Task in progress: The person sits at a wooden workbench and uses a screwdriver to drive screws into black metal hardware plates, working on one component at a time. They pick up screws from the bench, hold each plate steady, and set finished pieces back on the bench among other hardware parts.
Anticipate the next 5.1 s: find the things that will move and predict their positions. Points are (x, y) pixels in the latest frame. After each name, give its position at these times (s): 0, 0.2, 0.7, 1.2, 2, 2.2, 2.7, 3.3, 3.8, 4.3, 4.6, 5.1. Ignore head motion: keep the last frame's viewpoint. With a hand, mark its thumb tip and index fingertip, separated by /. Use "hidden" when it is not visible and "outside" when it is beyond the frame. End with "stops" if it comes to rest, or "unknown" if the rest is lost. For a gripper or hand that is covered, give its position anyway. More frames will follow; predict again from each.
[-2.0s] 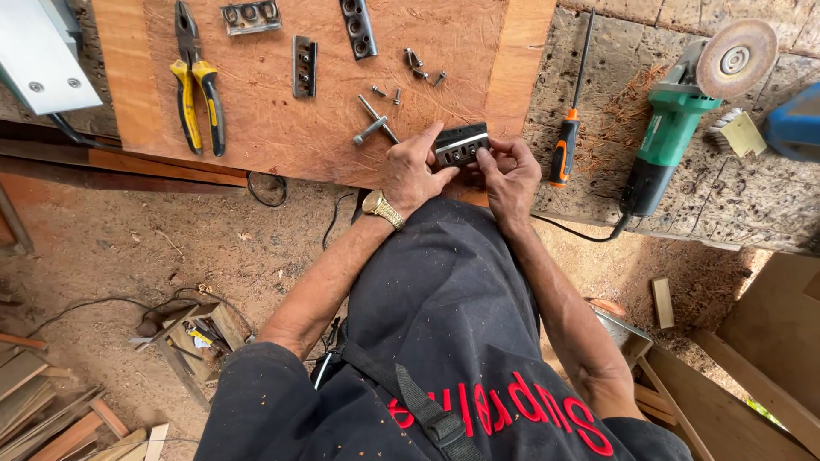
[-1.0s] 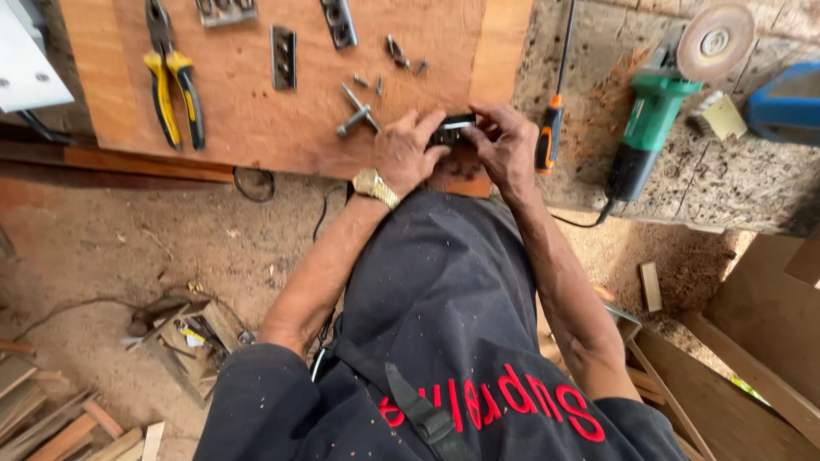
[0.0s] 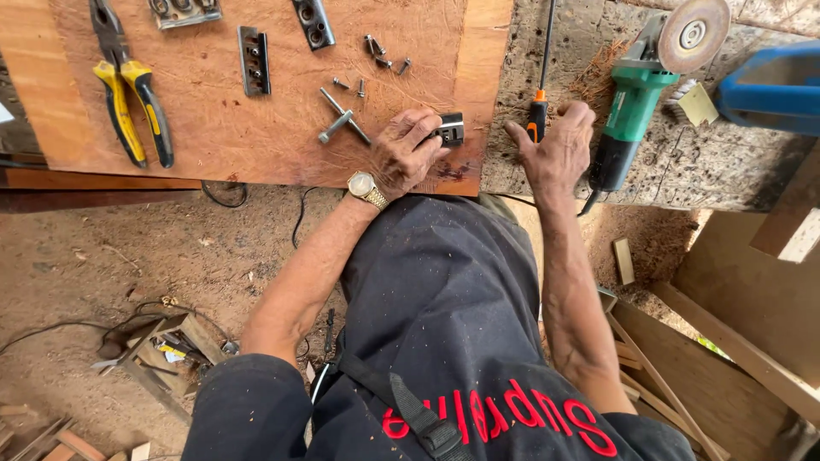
black metal plate assembly with screws: (445, 129) (441, 126) (438, 119) (441, 118) (448, 110) (448, 113) (451, 115) (455, 116) (457, 113) (458, 103) (456, 95) (453, 90)
orange and black screwdriver: (539, 101) (542, 106) (475, 232) (476, 215) (488, 173) (481, 171) (520, 222) (548, 231) (565, 229) (573, 201) (601, 206) (576, 189)
left hand: (444, 156)/(435, 143) (450, 150)/(432, 139) (446, 139)/(430, 133) (443, 140)/(431, 136) (441, 132)/(437, 122) (444, 135)/(438, 120) (441, 137)/(438, 136) (443, 136)/(438, 140) (452, 129)/(443, 135) (454, 130)/(451, 119) (450, 124)/(446, 121) (442, 120)/(438, 117)
right hand: (511, 121)/(568, 108) (522, 137)/(551, 136) (485, 270)/(495, 246) (494, 251)/(500, 236) (532, 187)/(519, 190) (522, 187)/(499, 186) (542, 229)/(532, 226) (555, 245)/(565, 221) (572, 241)/(584, 215) (586, 215)/(599, 195) (619, 225)/(624, 199) (575, 201)/(580, 170)

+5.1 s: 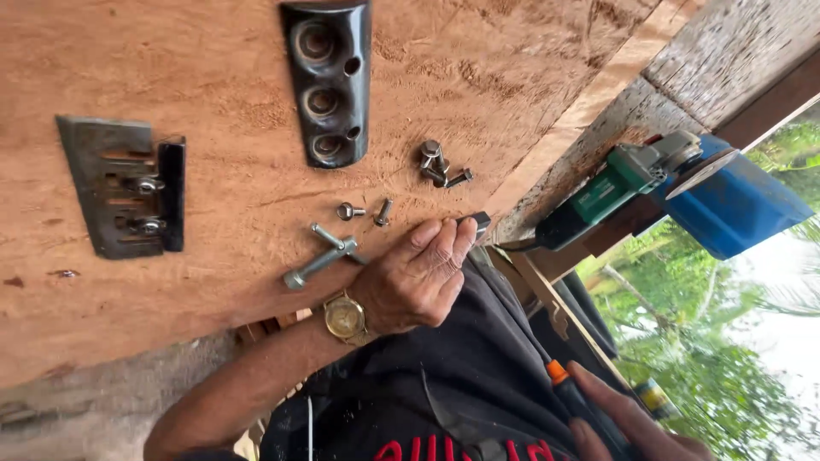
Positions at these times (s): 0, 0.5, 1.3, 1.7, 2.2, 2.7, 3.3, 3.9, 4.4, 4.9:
black metal plate assembly with screws: (473, 225) (474, 245) (471, 273) (472, 275) (473, 259) (476, 239) (480, 219) (477, 224) (472, 219) (479, 240)
orange and black screwdriver: (557, 373) (547, 365) (519, 379) (482, 383) (499, 373) (523, 361) (554, 359) (550, 391) (533, 390) (527, 375)
left hand: (451, 268)/(441, 253) (459, 285)/(457, 266) (457, 292)/(445, 289) (453, 288)/(446, 291) (451, 276)/(442, 275) (449, 270)/(446, 259) (462, 254)/(446, 259) (460, 259)/(438, 265) (454, 260)/(436, 260) (459, 270)/(445, 258)
right hand: (571, 413)/(568, 357) (549, 442)/(556, 395) (538, 434)/(533, 382) (499, 436)/(494, 385) (538, 419)/(518, 383) (585, 408)/(543, 385) (614, 394)/(584, 374) (586, 430)/(582, 413) (566, 441)/(568, 422) (537, 451)/(542, 397)

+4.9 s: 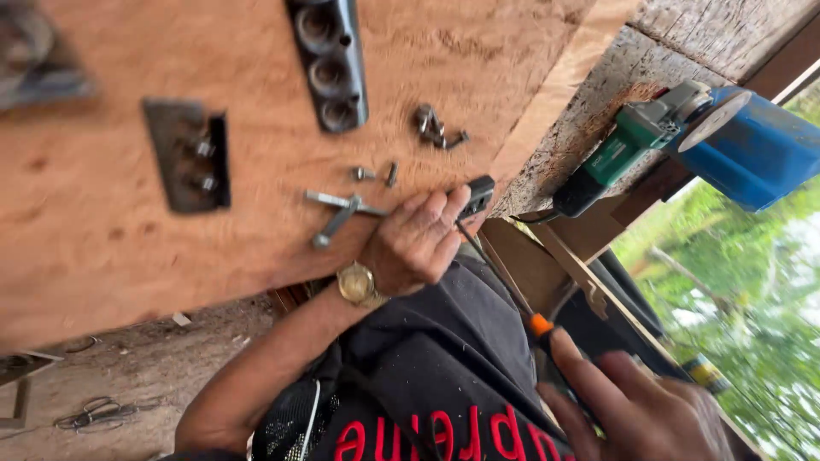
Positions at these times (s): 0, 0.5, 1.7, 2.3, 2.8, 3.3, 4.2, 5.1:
orange and black screwdriver: (542, 327) (573, 350) (563, 185) stops
left hand: (455, 229)/(441, 221) (456, 229)/(445, 227) (430, 224)/(456, 208) (466, 238)/(488, 204) (456, 233)/(484, 218) (468, 216)/(469, 191) (463, 230)/(468, 220) (481, 232)/(468, 224)
right hand: (557, 397)/(556, 344) (593, 397)/(581, 369) (484, 213)/(499, 193) (487, 204)/(501, 187) (481, 198)/(494, 180) (479, 196)/(487, 180) (479, 197)/(487, 182) (479, 184)/(486, 174)

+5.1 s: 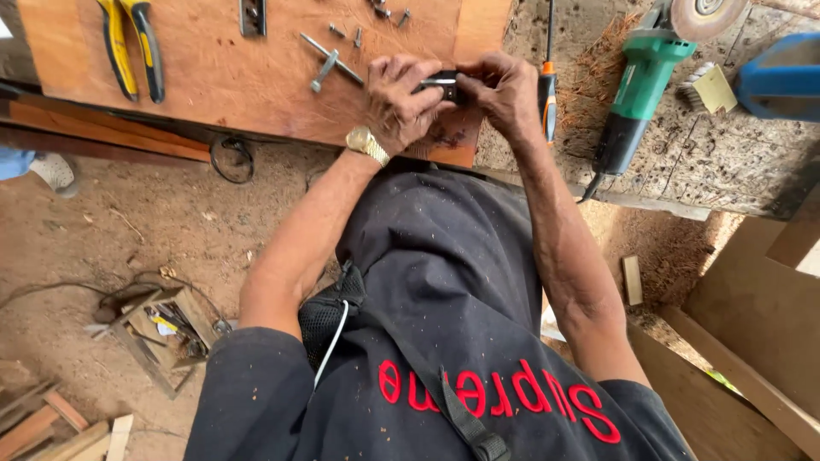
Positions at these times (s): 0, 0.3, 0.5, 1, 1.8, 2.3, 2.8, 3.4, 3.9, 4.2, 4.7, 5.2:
black metal plate assembly with screws: (443, 87) (441, 83) (440, 85) (433, 85) (438, 85) (441, 82) (441, 80) (442, 81) (444, 77) (441, 77) (433, 65) (435, 61)
orange and black screwdriver: (547, 73) (547, 73) (547, 73) (540, 127) (470, 186) (479, 153) (467, 97) (476, 100) (481, 103) (465, 95) (485, 110) (514, 126)
left hand: (454, 106)/(437, 94) (448, 106)/(431, 94) (448, 110)/(432, 98) (442, 106)/(424, 101) (441, 109)/(428, 98) (445, 111)/(426, 98) (449, 105)/(431, 97) (438, 106)/(430, 104) (438, 101)/(431, 97) (437, 104)/(430, 94) (435, 85)/(426, 71) (432, 76)/(428, 73)
right hand: (460, 79)/(465, 70) (458, 79)/(458, 63) (465, 83)/(472, 68) (532, 147)/(536, 129) (470, 220)/(483, 185) (481, 192)/(485, 152) (513, 130)/(480, 117) (489, 119)/(513, 84) (506, 133)/(476, 96) (473, 125)/(474, 78) (492, 141)/(487, 104) (516, 139)/(526, 112)

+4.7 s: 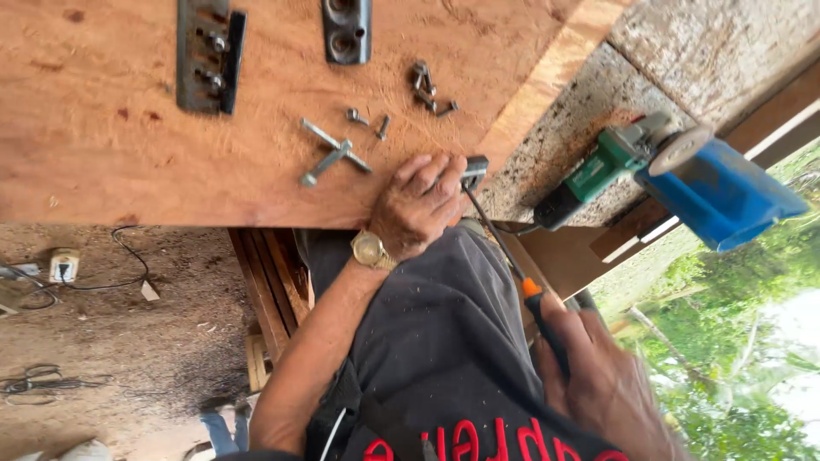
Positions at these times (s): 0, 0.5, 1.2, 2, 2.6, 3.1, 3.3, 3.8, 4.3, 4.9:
black metal plate assembly with screws: (466, 172) (466, 161) (467, 164) (465, 149) (463, 170) (462, 170) (462, 165) (457, 178) (460, 191) (460, 192)
orange and black screwdriver: (530, 289) (541, 291) (533, 294) (546, 290) (534, 306) (526, 310) (532, 318) (507, 309) (492, 326) (499, 318)
left hand: (463, 198)/(457, 178) (461, 184)/(456, 176) (461, 190)/(456, 179) (458, 179)/(455, 162) (455, 191)/(454, 182) (454, 193)/(451, 183) (455, 184)/(445, 187) (449, 204)/(446, 189) (445, 215)/(437, 207) (447, 214)/(433, 211)
right hand: (541, 347)/(543, 300) (556, 338)/(568, 308) (543, 341)/(562, 299) (569, 330)/(573, 294) (541, 352)/(556, 305) (546, 354)/(552, 331) (561, 364)/(561, 344) (527, 349)/(527, 320) (496, 369)/(511, 338) (502, 356)/(517, 330)

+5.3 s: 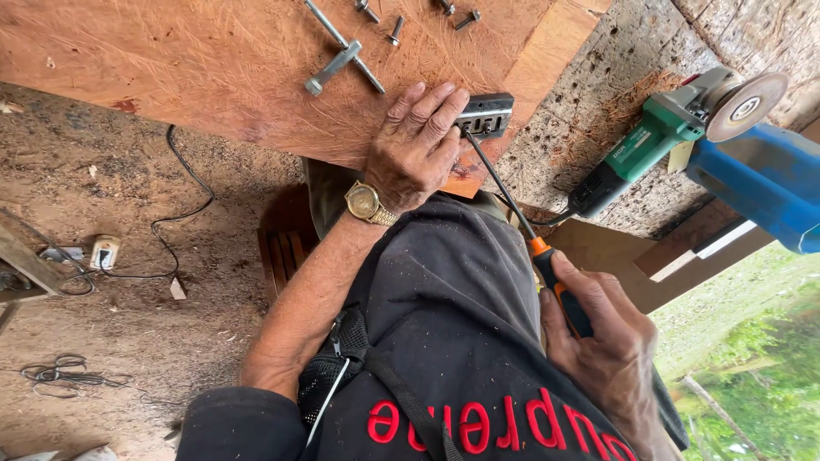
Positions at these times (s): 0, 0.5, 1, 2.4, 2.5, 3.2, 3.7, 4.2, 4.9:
black metal plate assembly with screws: (480, 117) (485, 110) (481, 92) (486, 72) (488, 71) (484, 76) (465, 81) (519, 210) (491, 256)
orange and black screwdriver: (538, 247) (560, 222) (533, 189) (577, 199) (583, 209) (545, 196) (568, 100) (603, 124) (603, 124)
left hand: (465, 142)/(450, 136) (461, 134)/(452, 133) (467, 126)/(454, 115) (475, 105)/(469, 97) (474, 104)/(468, 103) (460, 102)/(451, 90) (441, 104)/(464, 76) (492, 204)/(500, 144) (473, 247)/(466, 210)
right hand: (546, 293)/(560, 255) (595, 297)/(590, 235) (583, 251)/(559, 204) (595, 239)/(596, 194) (601, 245)/(606, 206) (577, 241)/(577, 186) (545, 131)/(576, 115) (480, 269)/(583, 205) (485, 308)/(519, 244)

